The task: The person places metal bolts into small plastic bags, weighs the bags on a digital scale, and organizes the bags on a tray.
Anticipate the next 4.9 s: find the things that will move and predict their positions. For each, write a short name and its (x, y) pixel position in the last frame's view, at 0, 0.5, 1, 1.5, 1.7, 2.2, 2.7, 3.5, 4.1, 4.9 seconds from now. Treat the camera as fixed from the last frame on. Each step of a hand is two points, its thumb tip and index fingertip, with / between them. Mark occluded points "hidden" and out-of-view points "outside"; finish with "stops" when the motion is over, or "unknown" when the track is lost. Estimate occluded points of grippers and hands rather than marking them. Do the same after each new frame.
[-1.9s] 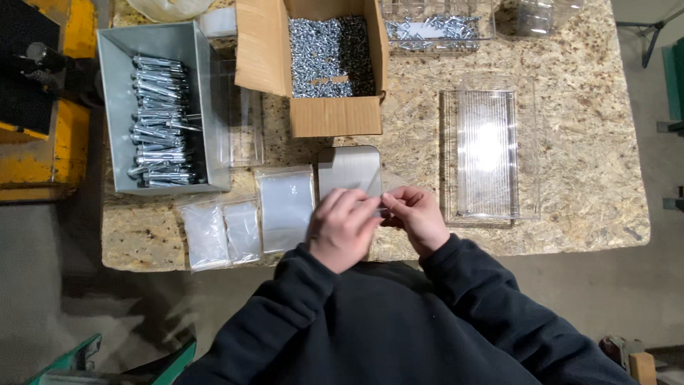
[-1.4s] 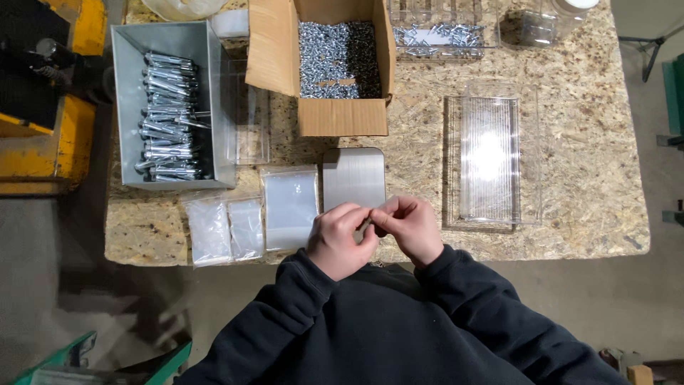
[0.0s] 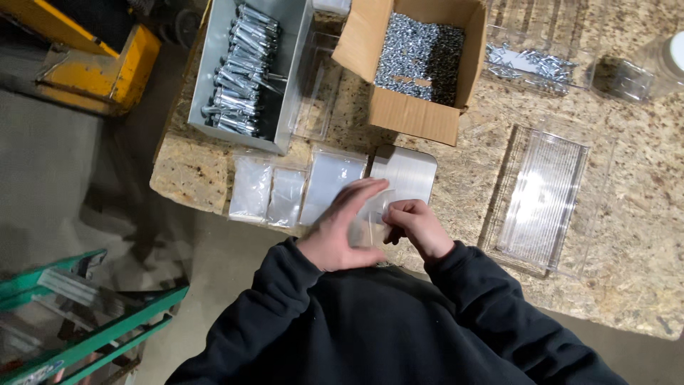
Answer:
small clear zip bag: (371, 222) (333, 220) (226, 202) (196, 200) (194, 196) (220, 185) (250, 183) (220, 175) (231, 184) (252, 192)
long silver hex bolt: hidden hidden hidden (229, 98) (229, 97) (213, 135) (224, 152) (243, 184) (250, 193) (272, 203)
left hand: (385, 257)/(383, 184) (350, 245)/(341, 192) (252, 205)/(217, 184) (222, 205)/(181, 178) (221, 198)/(177, 174) (242, 189)/(205, 164) (272, 201)/(232, 152) (221, 189)/(206, 134) (223, 184)/(211, 133) (231, 211)/(241, 131)
right hand: (382, 215)/(384, 227) (345, 221)/(352, 227) (250, 126)/(247, 116) (227, 101)/(220, 92) (225, 100)/(217, 93) (216, 122)/(214, 108) (242, 183)/(244, 175) (270, 182)/(258, 164) (256, 222)/(246, 197) (275, 238)/(266, 213)

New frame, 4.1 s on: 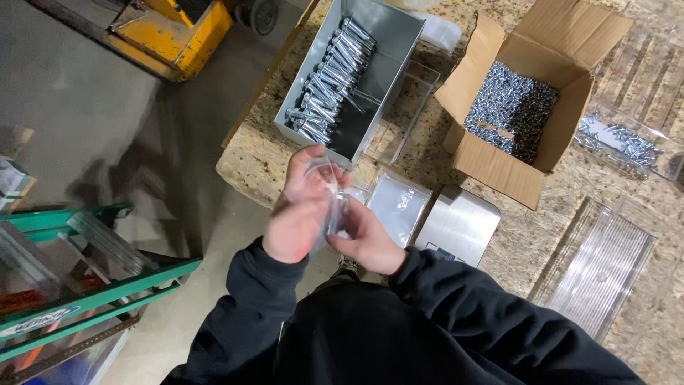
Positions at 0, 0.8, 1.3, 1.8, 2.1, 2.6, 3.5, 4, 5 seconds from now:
small clear zip bag: (320, 201) (339, 214) (358, 230) (381, 245) (397, 259) (417, 252) (426, 241) (439, 239) (452, 248)
long silver hex bolt: (336, 214) (356, 230) (383, 245) (377, 246) (395, 250) (419, 256) (435, 241) (467, 245) (501, 253)
left hand: (327, 207)/(321, 152) (333, 237)/(346, 154) (369, 252)/(384, 168) (391, 279)/(381, 199) (399, 283)/(404, 204) (416, 255)/(425, 207) (405, 242)/(415, 227) (402, 230)/(409, 230) (420, 244)/(429, 233)
right hand: (326, 238)/(322, 212) (344, 260)/(339, 233) (357, 273)/(356, 254) (424, 259)/(423, 237) (415, 283)/(398, 271) (426, 237)/(427, 235) (460, 259)/(453, 251) (486, 255)/(481, 253) (480, 267)/(486, 250)

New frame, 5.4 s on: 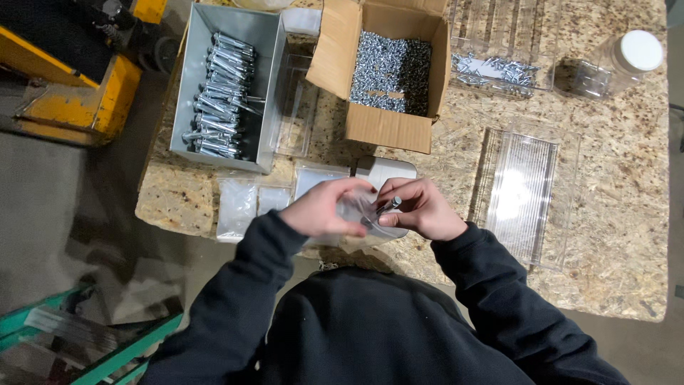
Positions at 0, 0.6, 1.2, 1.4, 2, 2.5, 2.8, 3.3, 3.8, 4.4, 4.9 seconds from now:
small clear zip bag: (369, 212) (363, 213) (344, 219) (342, 229) (352, 214) (330, 196) (321, 198) (283, 207) (204, 220) (195, 215) (314, 197)
long silver hex bolt: (389, 205) (375, 226) (358, 214) (356, 233) (358, 233) (345, 205) (341, 206) (300, 206) (227, 214) (218, 210) (335, 204)
long silver hex bolt: hidden hidden hidden hidden hidden hidden hidden hidden hidden (209, 115) (376, 165)
left hand: (365, 235)/(373, 191) (374, 200)/(374, 204) (350, 186)/(355, 206) (356, 188)/(358, 217) (342, 175)/(361, 203) (300, 162)/(328, 175) (291, 165)/(322, 171) (267, 192)/(286, 189) (181, 213)/(212, 196) (169, 203)/(199, 184) (307, 174)/(327, 176)
right hand: (375, 226)/(372, 210) (378, 229)/(382, 219) (373, 207)/(368, 204) (374, 212)/(369, 212) (387, 206)/(373, 185) (339, 215)/(342, 212) (335, 210)/(341, 209) (324, 194)/(326, 192) (237, 135)/(231, 129) (212, 110)/(213, 109) (379, 134)/(372, 145)

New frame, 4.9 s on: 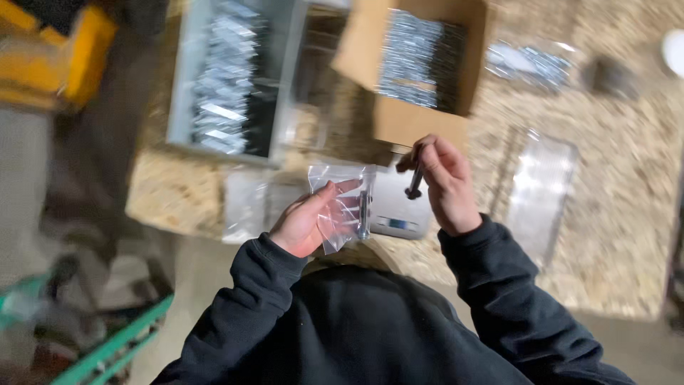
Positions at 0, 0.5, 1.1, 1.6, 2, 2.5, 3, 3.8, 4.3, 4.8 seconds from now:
small clear zip bag: (341, 205) (431, 227) (434, 227) (438, 222) (386, 209) (248, 225) (218, 231) (372, 223) (401, 229) (413, 233)
long silver hex bolt: (363, 214) (446, 245) (449, 245) (455, 238) (406, 216) (271, 224) (243, 229) (388, 231) (418, 244) (429, 243)
long silver hex bolt: (417, 178) (484, 192) (463, 220) (444, 235) (396, 216) (261, 231) (233, 236) (377, 230) (406, 242) (418, 242)
long silver hex bolt: hidden hidden hidden hidden hidden hidden (216, 121) (390, 184) (412, 200) (406, 235)
left hand: (334, 180)/(354, 183) (440, 202)/(449, 217) (433, 197)/(450, 214) (442, 187)/(446, 210) (377, 179)/(400, 190) (216, 212)/(254, 195) (183, 223)/(222, 200) (360, 200)/(371, 203) (397, 200)/(417, 213) (410, 194)/(427, 201)
right hand: (423, 144)/(413, 155) (510, 182)/(504, 176) (474, 195)/(480, 196) (457, 211)/(455, 211) (446, 173)/(444, 160) (247, 133)/(240, 128) (220, 135)/(222, 123) (383, 172)/(381, 178) (409, 179)/(409, 178) (404, 207)/(398, 200)

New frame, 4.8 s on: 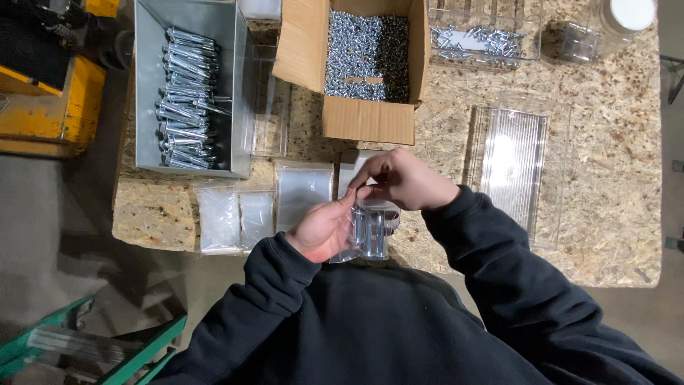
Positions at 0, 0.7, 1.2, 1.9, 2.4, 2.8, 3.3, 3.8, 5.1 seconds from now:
small clear zip bag: (366, 225) (326, 207) (210, 242) (154, 256) (205, 247) (188, 250) (242, 219) (293, 206) (339, 220)
long silver hex bolt: (381, 233) (340, 213) (230, 243) (173, 253) (226, 245) (208, 245) (259, 215) (311, 208) (356, 227)
long silver hex bolt: (370, 233) (330, 217) (223, 251) (166, 262) (218, 253) (201, 254) (249, 221) (300, 213) (346, 228)
long silver hex bolt: (358, 228) (321, 220) (216, 258) (159, 272) (211, 262) (193, 264) (240, 229) (289, 218) (335, 228)
long silver hex bolt: hidden hidden hidden hidden (181, 90) (164, 96) (242, 119) (310, 112) (350, 168)
left hand: (358, 188)/(374, 192) (301, 182)/(331, 179) (169, 239)/(206, 218) (106, 253)/(145, 272) (160, 253)/(203, 230) (145, 249)/(184, 220) (198, 200)/(243, 182) (254, 180)/(292, 173) (305, 179)/(346, 183)
right hand: (354, 201)/(349, 195) (322, 152)/(318, 159) (213, 111)/(209, 114) (206, 101)/(211, 103) (208, 106)/(204, 108) (168, 108)/(150, 86) (236, 99)/(232, 101) (304, 95)/(296, 89) (346, 174)/(335, 163)

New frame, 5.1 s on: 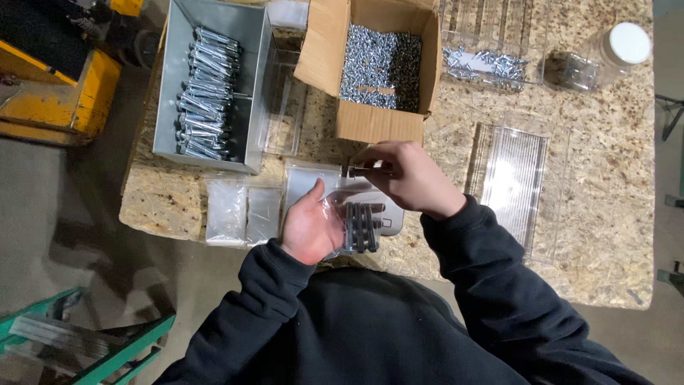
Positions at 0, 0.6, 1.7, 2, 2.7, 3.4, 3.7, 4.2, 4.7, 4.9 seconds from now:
small clear zip bag: (354, 220) (362, 231) (359, 209) (362, 197) (389, 200) (421, 202) (427, 211) (441, 208) (433, 203) (431, 200)
long silver hex bolt: (370, 228) (377, 241) hidden hidden hidden hidden hidden hidden hidden hidden
long silver hex bolt: (360, 228) (367, 241) hidden hidden hidden hidden hidden hidden hidden hidden
long silver hex bolt: (349, 228) (357, 240) hidden hidden hidden hidden hidden hidden hidden hidden
long silver hex bolt: (369, 171) (356, 203) (345, 215) (354, 203) hidden hidden hidden hidden hidden hidden
left hand: (325, 178)/(362, 185) (341, 191)/(373, 197) (330, 183)/(360, 181) (336, 169)/(372, 155) (392, 190)/(390, 178) (421, 190)/(418, 187) (423, 199)/(419, 202) (442, 201)/(441, 203) (433, 195)/(418, 202) (427, 191)/(415, 198)
right hand: (366, 176)/(355, 165) (363, 198)/(348, 191) (352, 232)/(347, 168) (358, 208)/(360, 200) (396, 184)/(392, 187) (434, 192)/(428, 195) (440, 195)/(439, 191) (463, 199)/(459, 199) (457, 193)/(455, 194) (459, 187)/(457, 186)

